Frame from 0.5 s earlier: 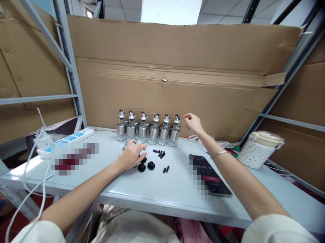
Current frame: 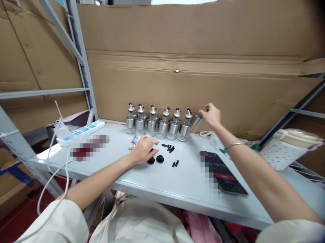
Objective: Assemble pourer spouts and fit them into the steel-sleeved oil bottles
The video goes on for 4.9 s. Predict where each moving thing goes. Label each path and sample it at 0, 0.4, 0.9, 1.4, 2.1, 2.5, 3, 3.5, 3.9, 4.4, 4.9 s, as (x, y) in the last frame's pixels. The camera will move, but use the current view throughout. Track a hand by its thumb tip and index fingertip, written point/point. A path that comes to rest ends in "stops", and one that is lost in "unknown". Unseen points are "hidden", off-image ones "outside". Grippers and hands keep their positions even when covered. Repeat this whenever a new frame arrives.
assembled silver and black pourer spout: (184, 131) (197, 123) (175, 133) (177, 135) (181, 139) (182, 135) (182, 136) (177, 132) (176, 120) (192, 116) (188, 117)
steel-sleeved glass oil bottle: (196, 122) (174, 124) (153, 130) (155, 136) (156, 142) (157, 141) (157, 140) (158, 140) (159, 133) (185, 136) (183, 133)
left hand: (156, 149)/(158, 145) (173, 151)/(162, 124) (152, 138)/(147, 126) (152, 142)/(152, 131) (153, 146)/(155, 134) (154, 145)/(155, 134) (154, 145)/(154, 134) (155, 146)/(155, 132) (159, 142)/(153, 125) (136, 123)/(132, 118) (133, 123)/(131, 120)
right hand: (200, 110)/(203, 109) (181, 116)/(184, 115) (180, 126)/(175, 127) (187, 122)/(183, 135) (191, 125)/(184, 131) (195, 122)/(177, 127) (194, 127)/(176, 127) (190, 122)/(176, 123) (164, 126)/(171, 115) (188, 123)/(193, 119) (180, 131)/(193, 125)

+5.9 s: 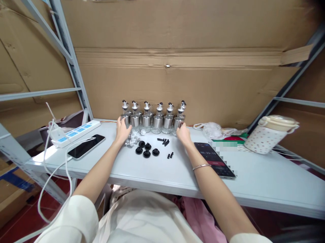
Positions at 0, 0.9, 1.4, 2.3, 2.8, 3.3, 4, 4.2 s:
silver pourer spout body: hidden (144, 132) (154, 133) (155, 135) stops
left hand: (130, 125)/(126, 117) (144, 134)/(145, 132) (152, 134)/(152, 136) (150, 138)/(151, 139) stops
right hand: (179, 129)/(183, 125) (167, 125)/(166, 119) (158, 131)/(155, 133) (171, 155)/(167, 153) (166, 151)/(166, 152) (165, 150)/(165, 151) (160, 139)/(161, 140) (159, 133)/(161, 135)

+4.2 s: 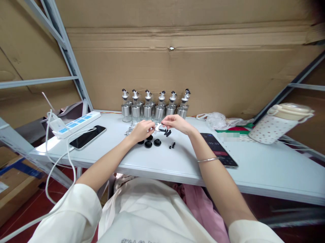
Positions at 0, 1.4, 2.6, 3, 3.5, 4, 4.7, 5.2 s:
silver pourer spout body: (157, 126) (156, 124) (159, 119) (158, 122) (159, 121) (161, 119) (159, 121) (158, 121)
round black spout stopper: (149, 138) (149, 138) (149, 138) (151, 128) (152, 127) (156, 125) (157, 125) (157, 127)
left hand: (152, 129)/(153, 130) (151, 126)/(152, 127) (151, 130)/(153, 131) (150, 122)/(153, 117) (151, 122)/(152, 120) (153, 124)/(154, 121) (154, 127)/(154, 127) (154, 130)/(153, 129)
right hand: (161, 123)/(163, 125) (158, 118)/(156, 122) (161, 110)/(158, 117) (160, 111)/(157, 119) (161, 109)/(158, 117) (163, 108)/(162, 117) (162, 109)/(159, 117) (160, 112)/(159, 121)

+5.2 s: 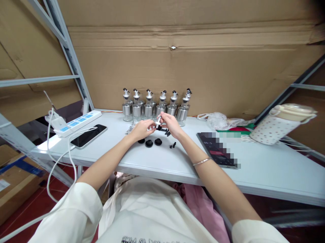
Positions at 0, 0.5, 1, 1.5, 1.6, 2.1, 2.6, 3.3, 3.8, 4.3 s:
round black spout stopper: (158, 127) (158, 125) (158, 121) (158, 121) (158, 121) (158, 124) (157, 126) (157, 124) (153, 118) (153, 118)
left hand: (154, 129)/(154, 129) (154, 129)/(153, 128) (154, 126)/(154, 125) (154, 126)/(154, 125) (154, 126)/(153, 125) (153, 129)/(160, 118) (153, 130)/(156, 123) (152, 129)/(156, 123) (152, 121)/(153, 117) (151, 119)/(152, 117)
right hand: (161, 111)/(160, 120) (166, 106)/(163, 115) (165, 107)/(163, 117) (165, 107)/(163, 116) (165, 107)/(162, 116) (162, 110)/(161, 117) (159, 111)/(159, 119) (161, 115)/(159, 118) (160, 115)/(159, 115) (156, 117)/(158, 118)

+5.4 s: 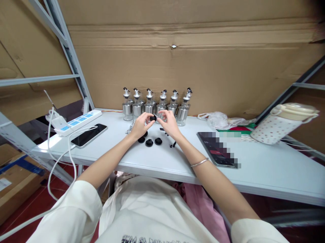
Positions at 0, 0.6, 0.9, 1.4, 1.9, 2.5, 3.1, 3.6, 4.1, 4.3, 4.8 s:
round black spout stopper: (153, 118) (154, 118) (154, 120) (152, 121) (153, 121) (156, 119) (152, 120) (149, 121) (148, 124) (148, 124) (150, 125)
small black spout lever: hidden hidden hidden hidden hidden hidden hidden hidden (166, 130) (166, 130) (160, 124)
left hand: (153, 121)/(153, 118) (152, 120)/(153, 114) (152, 122)/(151, 120) (151, 124)/(147, 127) (151, 124)/(146, 126) (156, 123)/(154, 118) (152, 124)/(155, 119) (147, 125)/(150, 121) (152, 124)/(151, 121) (152, 124)/(152, 121) (155, 126)/(156, 122)
right hand: (157, 119)/(158, 115) (156, 121)/(156, 118) (156, 123)/(154, 119) (155, 125)/(153, 121) (155, 125)/(155, 122) (157, 123)/(161, 118) (158, 122)/(154, 120) (169, 126)/(169, 127) (169, 129)/(167, 130) (169, 128)/(167, 129) (161, 123)/(164, 122)

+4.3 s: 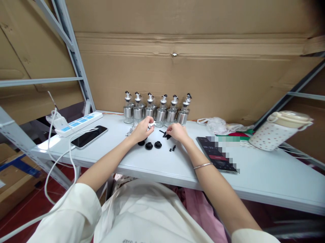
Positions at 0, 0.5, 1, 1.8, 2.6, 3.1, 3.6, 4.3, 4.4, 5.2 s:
small black spout lever: (166, 134) (160, 128) (160, 128) (158, 129) (157, 129) (158, 126) (157, 126) (156, 125) (156, 125) hidden
left hand: (152, 127)/(153, 124) (156, 129)/(157, 126) (159, 132)/(157, 123) (159, 135)/(159, 123) (156, 133)/(157, 127) (159, 133)/(158, 123) (158, 132)/(158, 124) (155, 132)/(156, 124) (155, 131)/(157, 124) (155, 127)/(155, 118)
right hand: (169, 132)/(167, 133) (161, 126)/(164, 126) (158, 124)/(159, 123) (156, 125)/(160, 125) (156, 125)/(160, 128) (158, 123)/(160, 125) (159, 125)/(161, 126) (157, 126)/(160, 126) (157, 125)/(160, 126) (157, 121)/(157, 122)

